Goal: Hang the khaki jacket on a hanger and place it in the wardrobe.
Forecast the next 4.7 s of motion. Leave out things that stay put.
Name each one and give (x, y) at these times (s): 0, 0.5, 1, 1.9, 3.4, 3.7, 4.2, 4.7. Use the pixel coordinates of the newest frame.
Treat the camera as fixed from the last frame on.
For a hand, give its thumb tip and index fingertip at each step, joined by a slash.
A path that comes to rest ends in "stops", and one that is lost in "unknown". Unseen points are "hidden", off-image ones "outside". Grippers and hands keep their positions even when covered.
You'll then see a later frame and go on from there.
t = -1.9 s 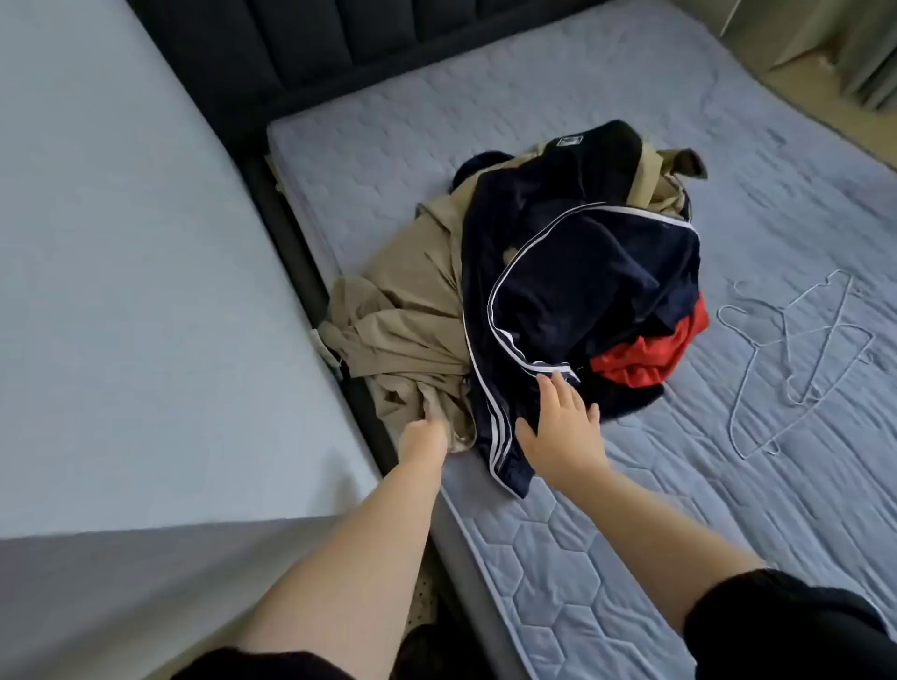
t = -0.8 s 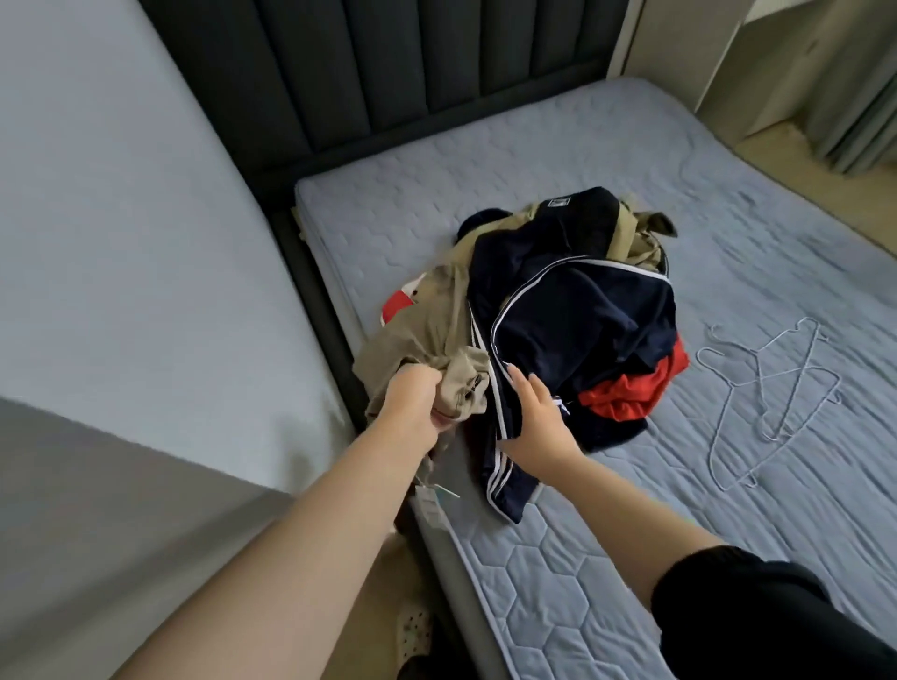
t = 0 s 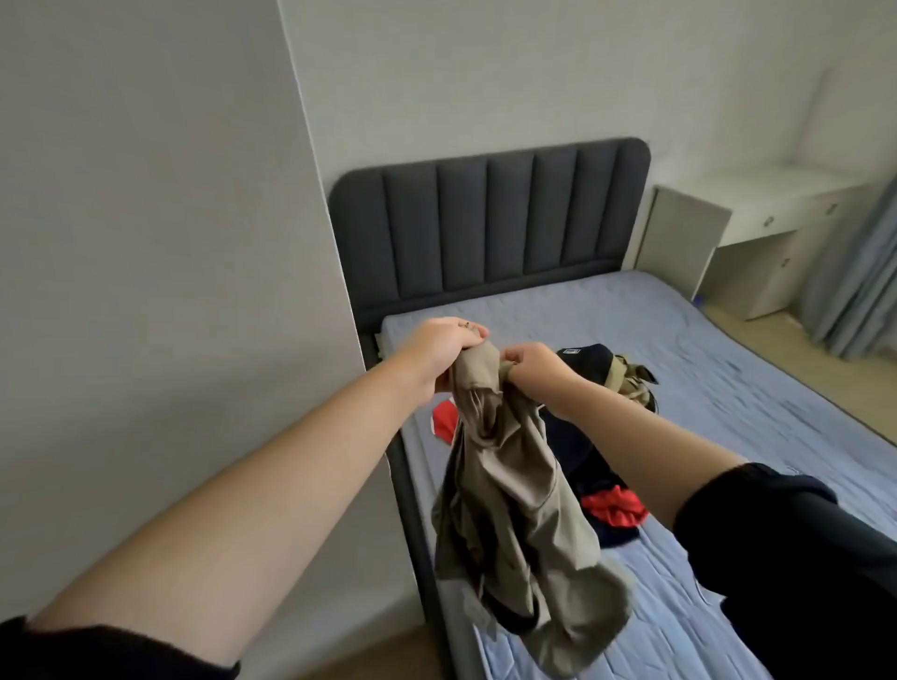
khaki hooded jacket: (516, 505) (310, 659) outside outside outside outside outside outside
left hand: (477, 342)/(492, 337) (90, 662)/(159, 552) outside unknown
right hand: (506, 376)/(501, 391) (118, 518)/(80, 541) outside outside unknown

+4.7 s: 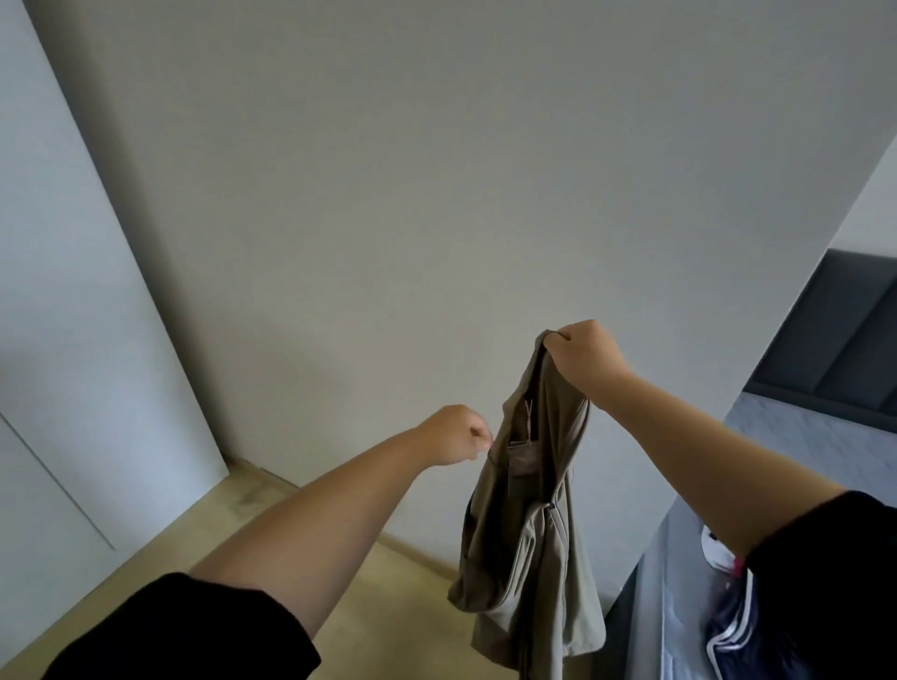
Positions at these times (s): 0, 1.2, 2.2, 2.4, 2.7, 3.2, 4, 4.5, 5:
khaki hooded jacket: (533, 519) (508, 531) (475, 513) (474, 494) (485, 495) (509, 495) (634, 564) outside outside
left hand: (487, 440)/(487, 449) (420, 382)/(433, 390) (392, 353)/(402, 358) (393, 354)/(401, 357) (387, 382)/(390, 399) (432, 374)/(450, 386) (544, 404)/(531, 397) (818, 580)/(742, 517) (824, 592)/(794, 557)
right hand: (554, 339)/(573, 352) (600, 360)/(606, 358) (588, 366)/(582, 372) (583, 361)/(574, 368) (589, 379)/(587, 390) (592, 375)/(585, 382) (831, 475)/(794, 484) outside outside

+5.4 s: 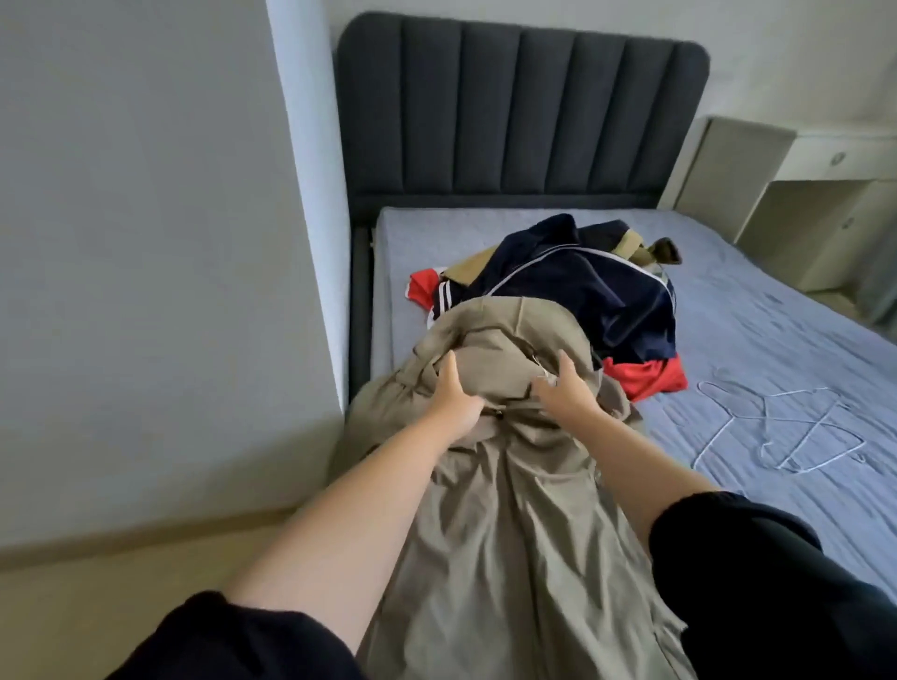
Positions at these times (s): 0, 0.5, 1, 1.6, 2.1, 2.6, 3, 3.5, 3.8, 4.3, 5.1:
khaki hooded jacket: (505, 491) (517, 511) (522, 519) (530, 532) (535, 550) (524, 533) (526, 540) (515, 522) (510, 531) (507, 530) (513, 520)
left hand: (475, 398)/(446, 347) outside/(565, 599) outside/(567, 666) outside outside outside (517, 675)/(531, 667) (385, 640)/(338, 639) (358, 656)/(355, 661) (304, 679)/outside (562, 582)/(567, 536)
right hand: (535, 379)/(556, 351) (606, 626)/(633, 584) (674, 675)/outside (661, 644)/(674, 671) outside outside/(704, 648) (646, 661)/(643, 600) (464, 635)/(484, 580) (461, 637)/(479, 583) (475, 637)/(489, 584) (638, 577)/(645, 571)

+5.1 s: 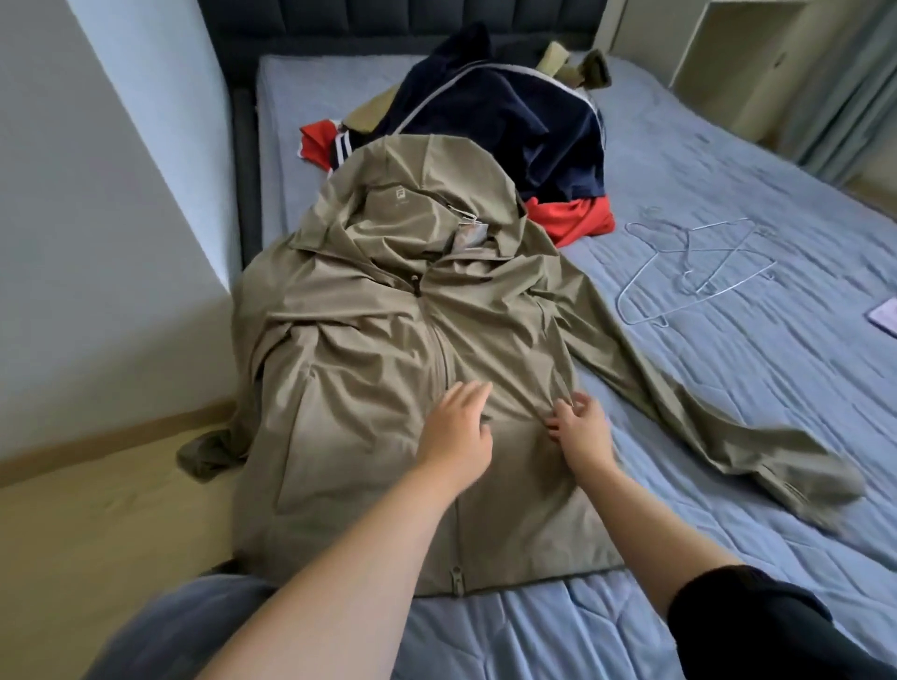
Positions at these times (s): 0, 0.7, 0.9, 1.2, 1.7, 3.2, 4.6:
khaki hooded jacket: (428, 365) (430, 367) (431, 361) (420, 355) (423, 338) (435, 353) (435, 353)
white wire hanger: (680, 276) (680, 276) (680, 276) (680, 276) (677, 275) (745, 215) (620, 281)
white wire hanger: (705, 247) (705, 247) (705, 247) (705, 247) (705, 247) (751, 210) (691, 327)
left hand: (481, 413)/(485, 371) (497, 415)/(489, 375) (518, 400)/(513, 359) (553, 357)/(550, 312) (543, 372)/(539, 333) (520, 371)/(515, 367) (529, 304)/(559, 308)
right hand: (559, 400)/(567, 396) (699, 375)/(709, 381) (645, 377)/(655, 361) (617, 365)/(624, 368) (642, 311)/(645, 307) (703, 227)/(684, 274) (634, 344)/(616, 323)

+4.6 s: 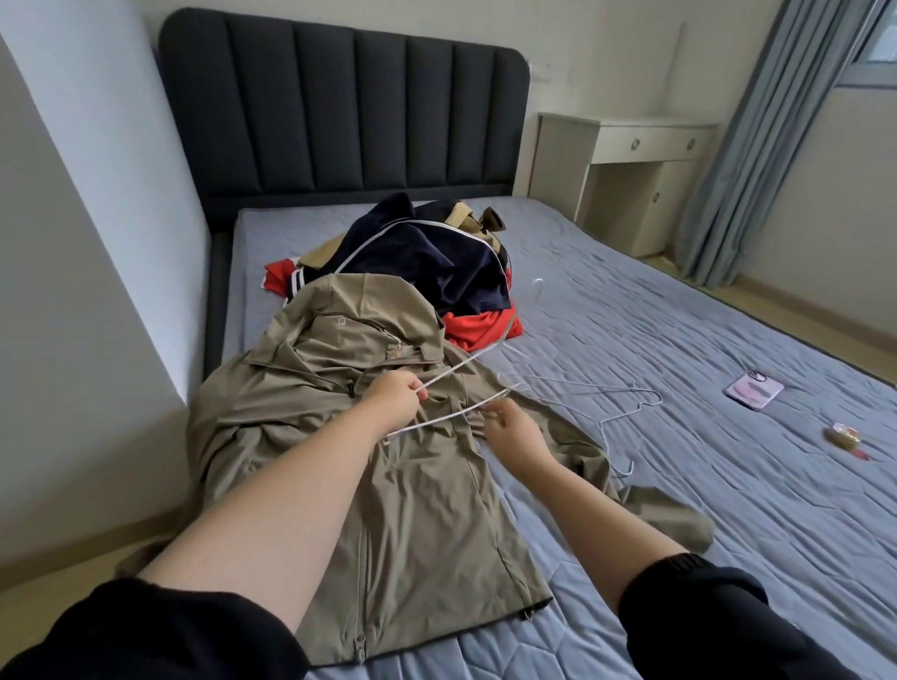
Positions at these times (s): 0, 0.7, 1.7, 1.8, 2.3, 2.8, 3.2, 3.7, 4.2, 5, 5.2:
khaki hooded jacket: (371, 456) (371, 456) (371, 456) (371, 456) (371, 456) (367, 436) (359, 440) (341, 448) (324, 448) (281, 410) (294, 419)
white wire hanger: (484, 376) (594, 348) (367, 346) (360, 347) (382, 404) (398, 437) (387, 407) (393, 332) (382, 344) (286, 280) (270, 274)
left hand: (406, 397)/(428, 399) (479, 360)/(500, 367) (264, 344)/(262, 320) (260, 349)/(272, 357) (291, 371)/(299, 374) (294, 374)/(291, 380) (263, 376)/(265, 371) (217, 328)/(230, 336) (201, 286)/(221, 293) (227, 268)/(203, 238) (222, 258)/(216, 276)
right hand: (490, 422)/(483, 408) (565, 319)/(554, 309) (389, 320)/(376, 326) (381, 324)/(372, 332) (388, 362)/(397, 376) (405, 400)/(414, 413) (404, 364)/(404, 380) (415, 290)/(412, 306) (407, 295)/(405, 312) (297, 227)/(291, 247) (268, 223)/(270, 245)

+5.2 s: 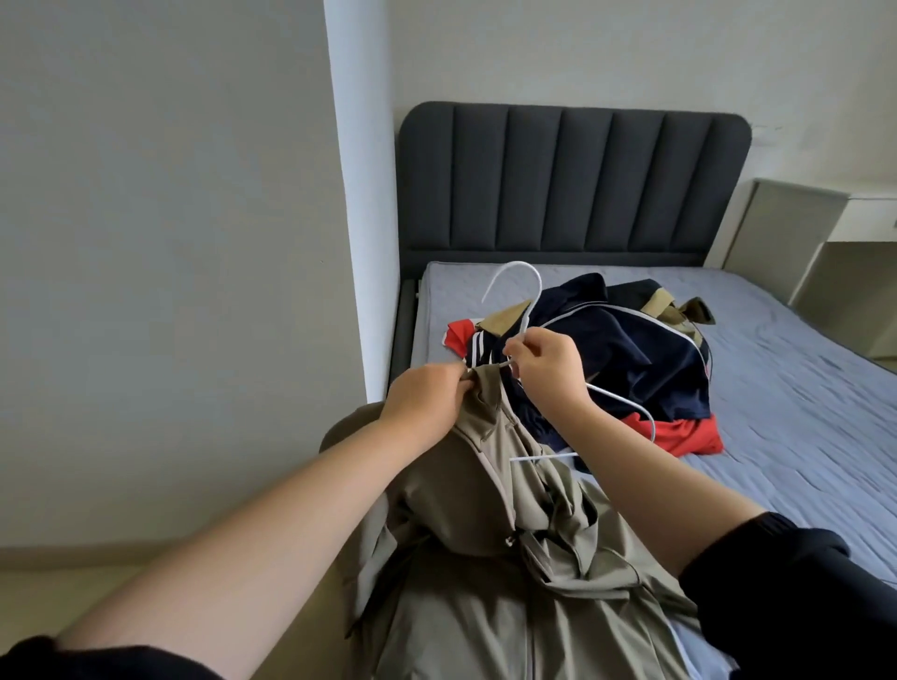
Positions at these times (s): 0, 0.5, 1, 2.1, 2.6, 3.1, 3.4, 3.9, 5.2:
khaki hooded jacket: (505, 547) (500, 565) (500, 580) (522, 601) (497, 559) (218, 372) (25, 347) outside outside
white wire hanger: (516, 402) (492, 384) (490, 394) (499, 433) (463, 380) (175, 112) outside outside outside
left hand: (467, 370)/(457, 385) (430, 382)/(432, 401) (419, 388)/(430, 401) (436, 441)/(447, 457) (401, 389)/(409, 401) (41, 104)/(65, 111) outside outside outside
right hand: (513, 341)/(512, 364) (557, 446)/(538, 446) (536, 452)/(524, 452) (537, 404)/(537, 408) (514, 380)/(518, 400) (296, 120)/(290, 151) (126, 60)/(141, 98) (59, 204)/(53, 221) outside/(0, 274)

